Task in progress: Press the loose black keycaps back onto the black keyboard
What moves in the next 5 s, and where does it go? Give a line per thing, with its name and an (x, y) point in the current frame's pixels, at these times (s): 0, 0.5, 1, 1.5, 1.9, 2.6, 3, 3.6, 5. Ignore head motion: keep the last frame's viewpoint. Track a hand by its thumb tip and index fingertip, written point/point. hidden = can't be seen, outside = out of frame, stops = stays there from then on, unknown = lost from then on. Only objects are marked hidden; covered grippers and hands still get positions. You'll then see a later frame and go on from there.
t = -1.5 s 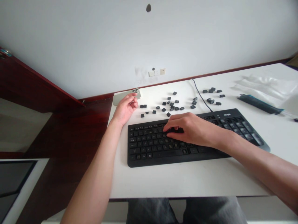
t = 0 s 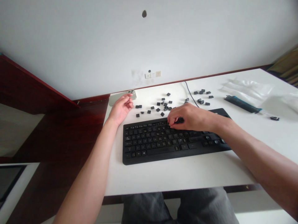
right hand: (171, 124)/(173, 128) (174, 124)/(171, 128) (171, 126)/(169, 129) (174, 125)/(175, 133) (171, 131)/(176, 136) (206, 84)/(201, 84) (191, 95)/(185, 97) (189, 107)/(182, 106) (186, 105)/(181, 105)

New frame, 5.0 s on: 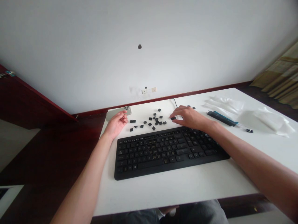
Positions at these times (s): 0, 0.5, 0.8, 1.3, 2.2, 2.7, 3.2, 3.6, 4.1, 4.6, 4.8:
black keycap: hidden hidden hidden hidden (149, 119) (145, 122) (144, 137) stops
left hand: (124, 114)/(125, 112) (136, 126)/(135, 125) (137, 128)/(136, 127) (138, 127)/(137, 128) (122, 113)/(120, 122) (122, 113)/(121, 121) (123, 113)/(121, 122) stops
right hand: (173, 120)/(170, 120) (172, 122)/(168, 121) (172, 122)/(168, 122) (172, 123)/(168, 122) (167, 119)/(165, 119) (146, 122)/(143, 122) (144, 137)/(144, 138) (145, 138)/(145, 140) (146, 137)/(144, 139) (145, 139)/(143, 141) (145, 138)/(145, 142)

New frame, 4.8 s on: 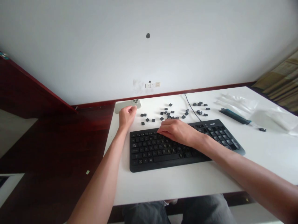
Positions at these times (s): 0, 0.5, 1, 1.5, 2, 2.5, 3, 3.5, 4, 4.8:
black keycap: hidden (169, 114) (169, 114) (169, 114) (168, 115) (164, 135) hidden hidden hidden hidden
right hand: (160, 132)/(159, 136) (163, 132)/(162, 138) (171, 111)/(167, 112) (171, 113)/(168, 114) (171, 117)/(167, 116) (167, 136)/(163, 135) (168, 137)/(171, 145) (169, 141)/(169, 148) (177, 114)/(173, 114) (174, 120)/(168, 118)

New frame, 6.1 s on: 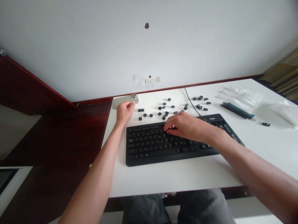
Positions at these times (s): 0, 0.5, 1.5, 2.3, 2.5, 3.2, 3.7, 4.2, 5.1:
right hand: (169, 130)/(165, 133) (169, 130)/(166, 135) (170, 111)/(166, 113) (170, 117)/(167, 118) (170, 119)/(167, 119) (173, 113)/(171, 114) (171, 113)/(170, 116) (167, 105)/(165, 105) (174, 103)/(171, 105)

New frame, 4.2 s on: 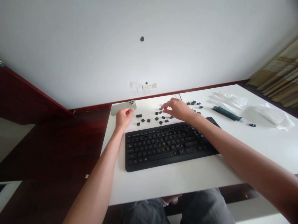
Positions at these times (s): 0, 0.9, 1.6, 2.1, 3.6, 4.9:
black keycap: (199, 113) (199, 113) (199, 113) (199, 113) (199, 113) (157, 131)
right hand: (164, 110)/(161, 111) (170, 108)/(167, 110) (171, 109)/(166, 108) (189, 99)/(183, 97) (204, 109)/(204, 109) (161, 131)/(158, 133)

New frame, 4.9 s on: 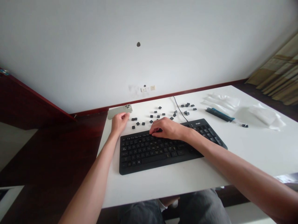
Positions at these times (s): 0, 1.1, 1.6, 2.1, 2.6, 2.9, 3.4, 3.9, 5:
right hand: (154, 134)/(151, 136) (155, 134)/(153, 138) (154, 134)/(152, 136) (154, 134)/(151, 135) (152, 134)/(153, 139) (154, 134)/(154, 140) (156, 135)/(155, 141) (157, 134)/(152, 138) (158, 111)/(156, 112)

